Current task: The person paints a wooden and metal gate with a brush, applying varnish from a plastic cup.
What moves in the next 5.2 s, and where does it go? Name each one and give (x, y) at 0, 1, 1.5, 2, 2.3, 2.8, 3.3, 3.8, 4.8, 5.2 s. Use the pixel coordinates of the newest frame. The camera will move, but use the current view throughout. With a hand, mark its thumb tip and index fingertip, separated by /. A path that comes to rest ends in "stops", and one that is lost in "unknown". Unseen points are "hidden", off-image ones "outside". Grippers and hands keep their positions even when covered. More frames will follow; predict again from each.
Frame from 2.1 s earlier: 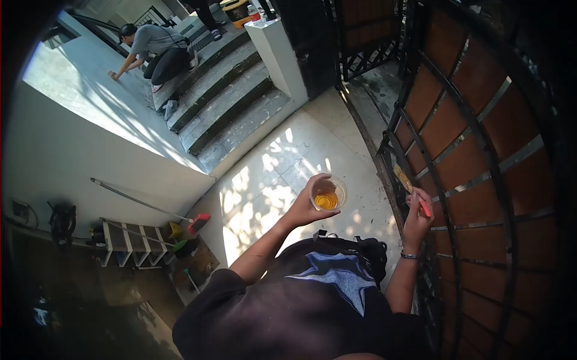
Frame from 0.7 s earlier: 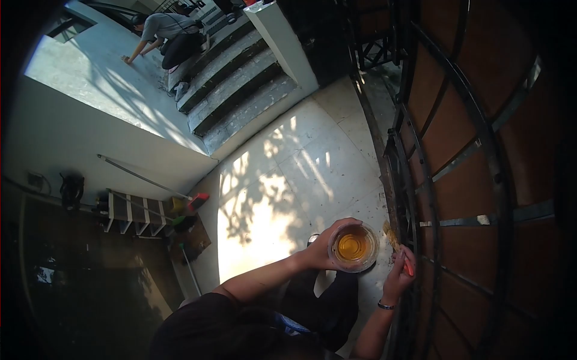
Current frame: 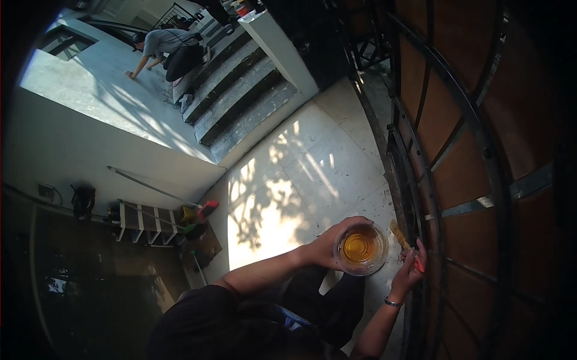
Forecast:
clear plastic cup of varnish: (361, 248) (354, 255) (297, 243) (254, 238) (230, 233) (228, 225) (225, 206) (314, 220) (407, 252) (396, 254)
paintbrush with red-tipped handle: (408, 247) (407, 262) (389, 262) (373, 276) (443, 334) outside hidden outside outside hidden
left hand: (359, 272)/(369, 222) (348, 276)/(368, 231) (293, 265)/(307, 220) (255, 262)/(262, 215) (235, 256)/(231, 209) (234, 253)/(233, 202) (236, 236)/(231, 179) (327, 258)/(343, 197) (400, 285)/(427, 232) (393, 281)/(419, 231)
right hand: (412, 251)/(417, 241) (415, 270)/(423, 257) (397, 269)/(404, 257) (381, 282)/(417, 287) (445, 358)/outside unknown

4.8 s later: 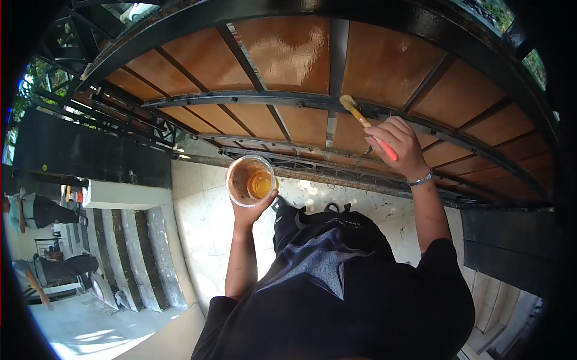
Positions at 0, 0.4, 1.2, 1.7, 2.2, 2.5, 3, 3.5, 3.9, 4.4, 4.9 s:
clear plastic cup of varnish: (252, 182) (248, 189) (263, 180) (291, 174) (331, 188) (340, 216) (357, 297) (386, 349) (485, 317) (505, 294) (524, 257)
paintbrush with red-tipped handle: (368, 127) (391, 110) (358, 112) (338, 148) (389, 183) (423, 223) (444, 320) outside (493, 347) (518, 314) (540, 268)
left hand: (275, 193)/(246, 165) (270, 197)/(241, 170) (288, 197)/(247, 158) (307, 189)/(276, 150) (346, 206)/(326, 166) (353, 233)/(336, 193) (367, 307)/(358, 284) (392, 353)/(389, 340) (479, 326)/(491, 309) (501, 304)/(509, 287) (521, 267)/(527, 249)
right hand: (375, 132)/(375, 124) (396, 114)/(396, 108) (393, 111)/(374, 96) (350, 157)/(348, 141) (388, 189)/(391, 180) (427, 221)/(429, 218) (453, 321)/(451, 315) outside (492, 349)/(493, 347) (518, 317)/(518, 315) unknown

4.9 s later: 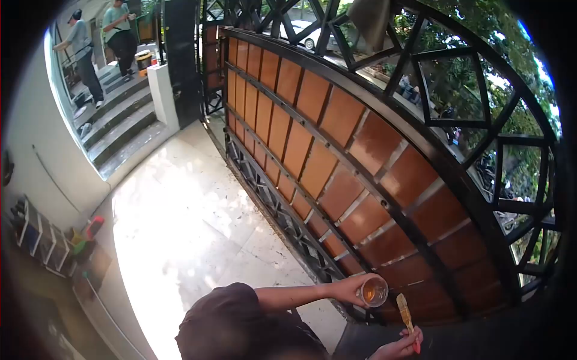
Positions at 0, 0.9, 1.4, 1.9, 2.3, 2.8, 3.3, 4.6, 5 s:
clear plastic cup of varnish: (373, 292) (275, 181) (205, 132) (200, 108) (188, 94) (185, 86) (198, 94) (247, 87) (244, 89)
paintbrush with red-tipped handle: (408, 323) (309, 169) (221, 116) (204, 96) (192, 83) (189, 80) (203, 92) (269, 89) (269, 72)
left hand: (365, 307)/(380, 280) (285, 192)/(270, 169) (211, 141)/(202, 122) (201, 116)/(198, 99) (190, 100)/(188, 88) (184, 91)/(189, 82) (195, 99)/(204, 89) (244, 92)/(253, 84) (240, 93)/(250, 85)
right hand: (420, 333)/(411, 326) (314, 172)/(313, 168) (222, 117)/(222, 113) (204, 97)/(206, 95) (192, 84)/(193, 82) (188, 83)/(189, 79) (199, 94)/(201, 92) (264, 96)/(265, 88) (266, 76)/(268, 70)

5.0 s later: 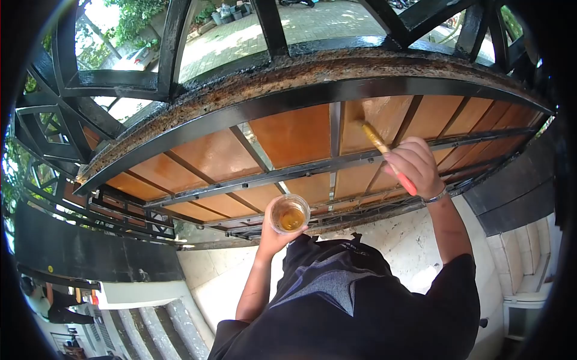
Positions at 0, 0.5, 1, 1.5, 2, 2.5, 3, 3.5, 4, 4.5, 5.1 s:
clear plastic cup of varnish: (289, 214) (286, 232) (289, 235) (292, 228) (299, 227) (287, 235) (290, 235) (268, 303) outside (316, 352) (393, 282)
paintbrush with red-tipped handle: (388, 155) (365, 175) (372, 173) (374, 159) (389, 158) (405, 144) (343, 175) (301, 233) (328, 313) (403, 314) (455, 280)
left hand: (306, 228)/(282, 196) (303, 245)/(280, 215) (304, 248)/(282, 217) (307, 243)/(287, 208) (314, 243)/(296, 207) (305, 251)/(286, 216) (303, 250)/(279, 217) (286, 313)/(257, 292) outside/(277, 352) (338, 353)/(304, 343) (406, 287)/(388, 268)
right hand: (384, 168)/(387, 154) (370, 190)/(368, 177) (372, 192)/(375, 180) (375, 174)/(380, 165) (384, 180)/(396, 164) (398, 155)/(409, 147) (357, 177)/(352, 174) (317, 216)/(309, 221) (338, 300)/(332, 304) (419, 315)/(413, 307) (459, 279)/(461, 276)

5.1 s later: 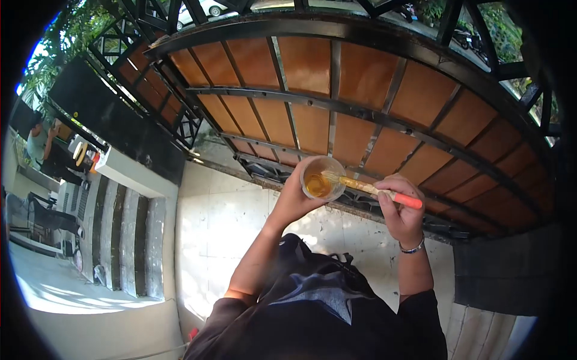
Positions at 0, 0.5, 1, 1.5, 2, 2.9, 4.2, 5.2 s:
clear plastic cup of varnish: (322, 179) (335, 156) (323, 131) (325, 128) (320, 119) (294, 128) (290, 138) (265, 159)
paintbrush with red-tipped handle: (372, 189) (350, 154) (337, 133) (347, 135) (378, 117) (375, 96) (376, 118) (390, 92)
left hand: (333, 197)/(321, 159) (335, 172)/(335, 136) (321, 147)/(327, 116) (320, 142)/(327, 114) (323, 134)/(322, 107) (294, 143)/(301, 118) (291, 153)/(296, 127) (269, 173)/(269, 146)
right hand: (378, 195)/(379, 187) (347, 161)/(351, 149) (337, 140)/(342, 131) (351, 137)/(354, 135) (397, 126)/(390, 120) (374, 106)/(375, 91) (374, 129)/(377, 121) (388, 102)/(392, 97)

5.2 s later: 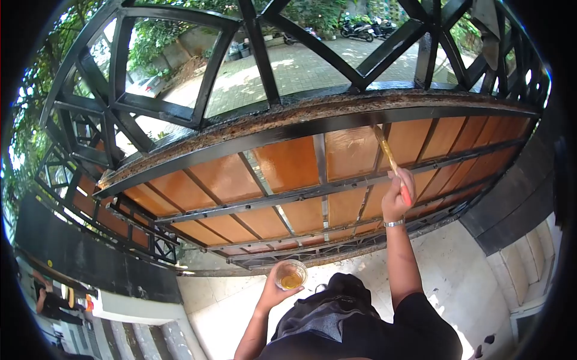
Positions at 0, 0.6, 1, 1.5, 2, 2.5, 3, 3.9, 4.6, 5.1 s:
clear plastic cup of varnish: (290, 276) (299, 297) (307, 329) (321, 341) (338, 344) (326, 341) (334, 344) (329, 291) (309, 234) (307, 223)
paintbrush with red-tipped handle: (392, 164) (352, 273) (375, 294) (389, 317) (398, 323) (388, 343) (353, 358) (366, 293) (398, 160) (364, 181)
left hand: (302, 287)/(287, 262) (311, 310)/(294, 282) (318, 343)/(302, 315) (333, 352)/(319, 327) (347, 357)/(340, 330) (337, 354)/(322, 328) (337, 353)/(330, 333) (340, 307)/(329, 278) (317, 250)/(305, 220) (317, 237)/(306, 209)
right hand: (394, 175)/(397, 168) (356, 275)/(355, 272) (379, 295)/(376, 292) (394, 321)/(392, 314) (405, 324)/(402, 319) (396, 351)/(396, 342) outside/(357, 359) (370, 297)/(370, 291) (402, 166)/(403, 159) (367, 196)/(366, 182)

